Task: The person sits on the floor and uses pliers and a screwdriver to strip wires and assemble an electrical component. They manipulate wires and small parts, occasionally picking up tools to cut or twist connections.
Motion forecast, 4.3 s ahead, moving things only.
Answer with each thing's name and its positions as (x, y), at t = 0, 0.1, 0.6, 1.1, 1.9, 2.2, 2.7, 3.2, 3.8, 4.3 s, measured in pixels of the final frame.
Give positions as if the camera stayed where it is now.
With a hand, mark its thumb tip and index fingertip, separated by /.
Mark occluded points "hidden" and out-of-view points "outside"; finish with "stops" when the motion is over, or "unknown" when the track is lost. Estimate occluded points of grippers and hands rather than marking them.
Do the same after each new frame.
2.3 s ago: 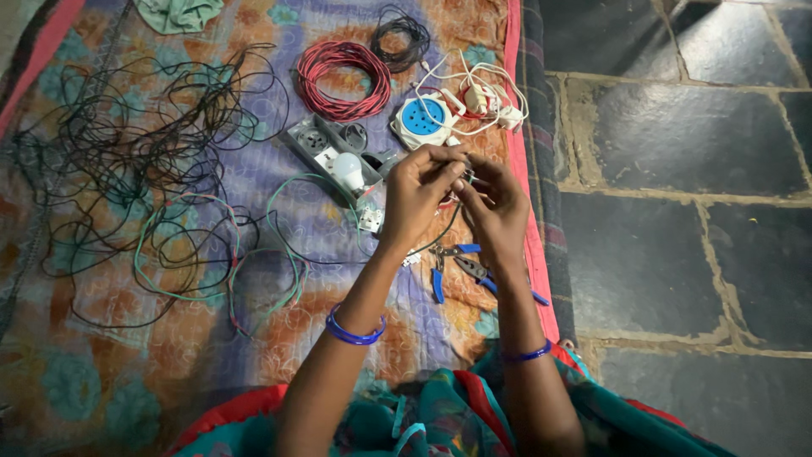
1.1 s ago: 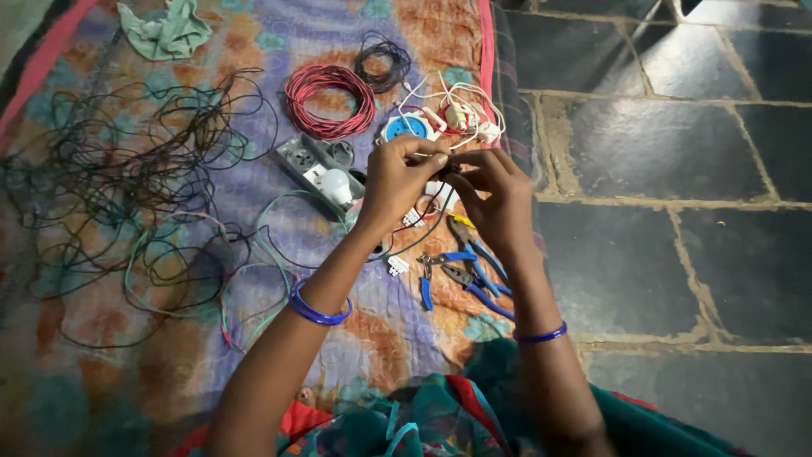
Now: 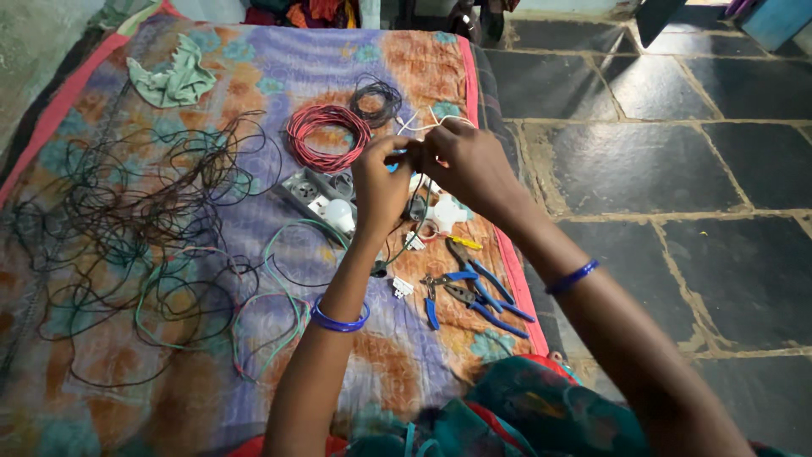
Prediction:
small black bulb holder: (415, 154) (414, 154) (417, 157) (420, 157) (426, 155) (426, 155) (422, 156) (423, 158) (413, 186) (415, 188)
left hand: (412, 153)/(414, 144) (410, 153)/(411, 143) (409, 155)/(412, 145) (415, 156)/(411, 147) (418, 154)/(418, 143) (419, 156)/(418, 145) (410, 154)/(414, 143) (415, 160)/(417, 151) (418, 169)/(399, 155) (417, 174)/(397, 161)
right hand: (419, 156)/(435, 150) (416, 158)/(432, 149) (423, 153)/(435, 149) (424, 158)/(434, 147) (431, 157)/(423, 136) (430, 155)/(430, 143) (428, 156)/(428, 145) (433, 160)/(426, 151) (427, 175)/(423, 169) (432, 179)/(426, 172)

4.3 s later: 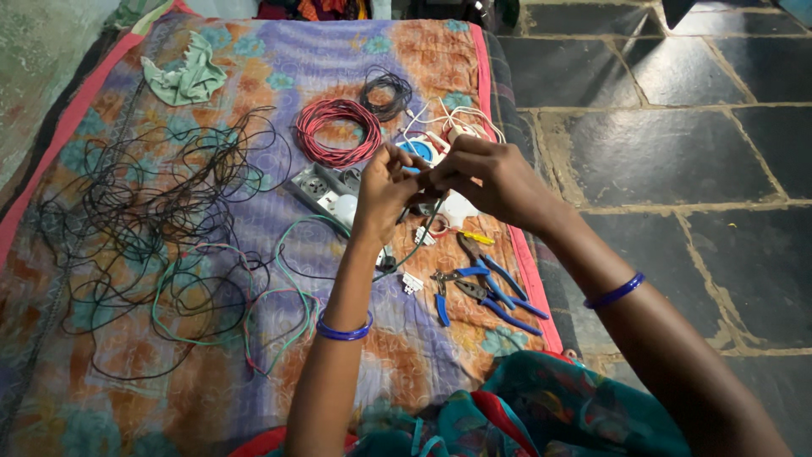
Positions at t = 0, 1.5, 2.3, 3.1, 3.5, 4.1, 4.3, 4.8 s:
small black bulb holder: (425, 192) (444, 173) (446, 183) (431, 185) stops
left hand: (427, 177)/(406, 164) (461, 185)/(438, 158) (446, 192)/(448, 160) (418, 173)/(432, 150) (427, 173)/(439, 154) (441, 182)/(439, 156) (427, 172)/(434, 151) (430, 171)/(437, 153)
right hand: (442, 183)/(436, 175) (461, 164)/(464, 158) (459, 163)/(461, 164) (450, 179)/(435, 165) (449, 181)/(440, 168) (461, 176)/(458, 174) (468, 170)/(459, 156) (454, 186)/(448, 171)

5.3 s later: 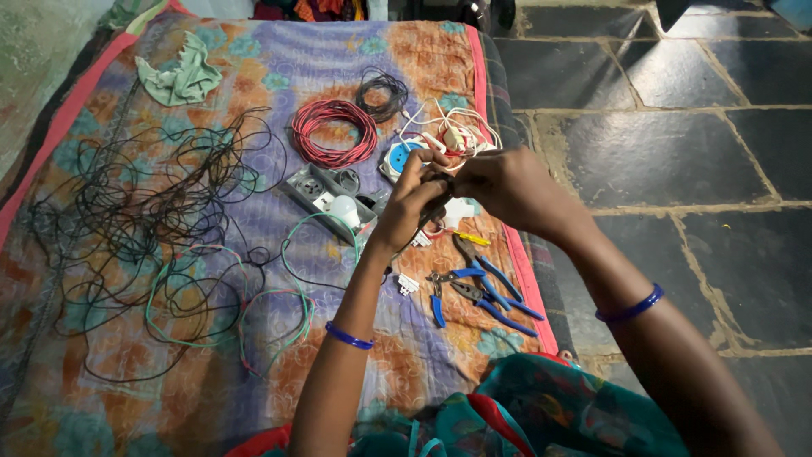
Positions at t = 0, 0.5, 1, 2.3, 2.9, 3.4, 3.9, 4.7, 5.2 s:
left hand: (440, 184)/(441, 163) (451, 199)/(449, 175) (427, 175)/(432, 164) (417, 167)/(429, 158) (429, 171)/(449, 171) (446, 178)/(455, 162) (430, 165)/(449, 164) (434, 170)/(451, 170) (447, 180)/(450, 155)
right hand: (458, 188)/(458, 184) (468, 194)/(470, 194) (470, 163)/(469, 187) (447, 187)/(443, 166) (457, 177)/(463, 175) (462, 174)/(461, 185) (456, 183)/(444, 167) (456, 180)/(457, 176) (462, 180)/(455, 186)

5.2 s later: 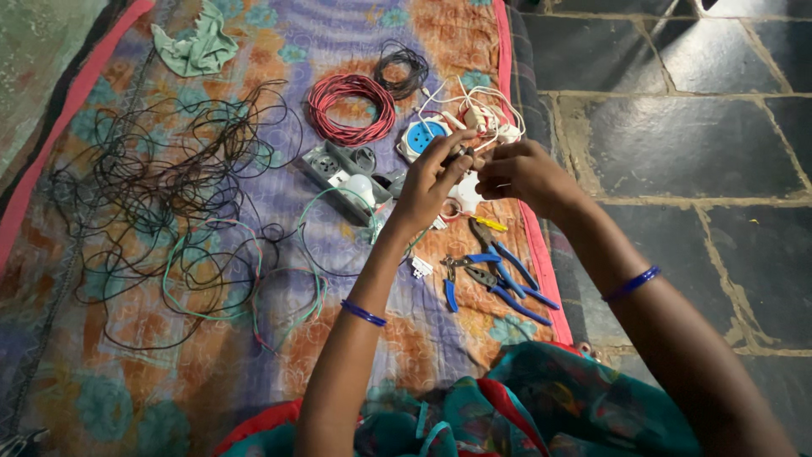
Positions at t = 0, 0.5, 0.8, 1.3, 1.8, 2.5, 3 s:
small black bulb holder: (462, 157) (449, 167) (450, 171) (452, 164) (450, 160) (456, 164) (445, 151)
left hand: (470, 162)/(474, 136) (447, 144)/(462, 150) (449, 147)/(465, 166) (451, 147)/(473, 150) (444, 142)/(460, 147) (453, 148)/(467, 145) (432, 141)/(450, 135)
right hand: (484, 163)/(477, 168) (477, 163)/(469, 149) (475, 168)/(468, 158) (470, 164)/(470, 158) (475, 158)/(467, 145) (482, 144)/(474, 153) (470, 167)/(465, 159)

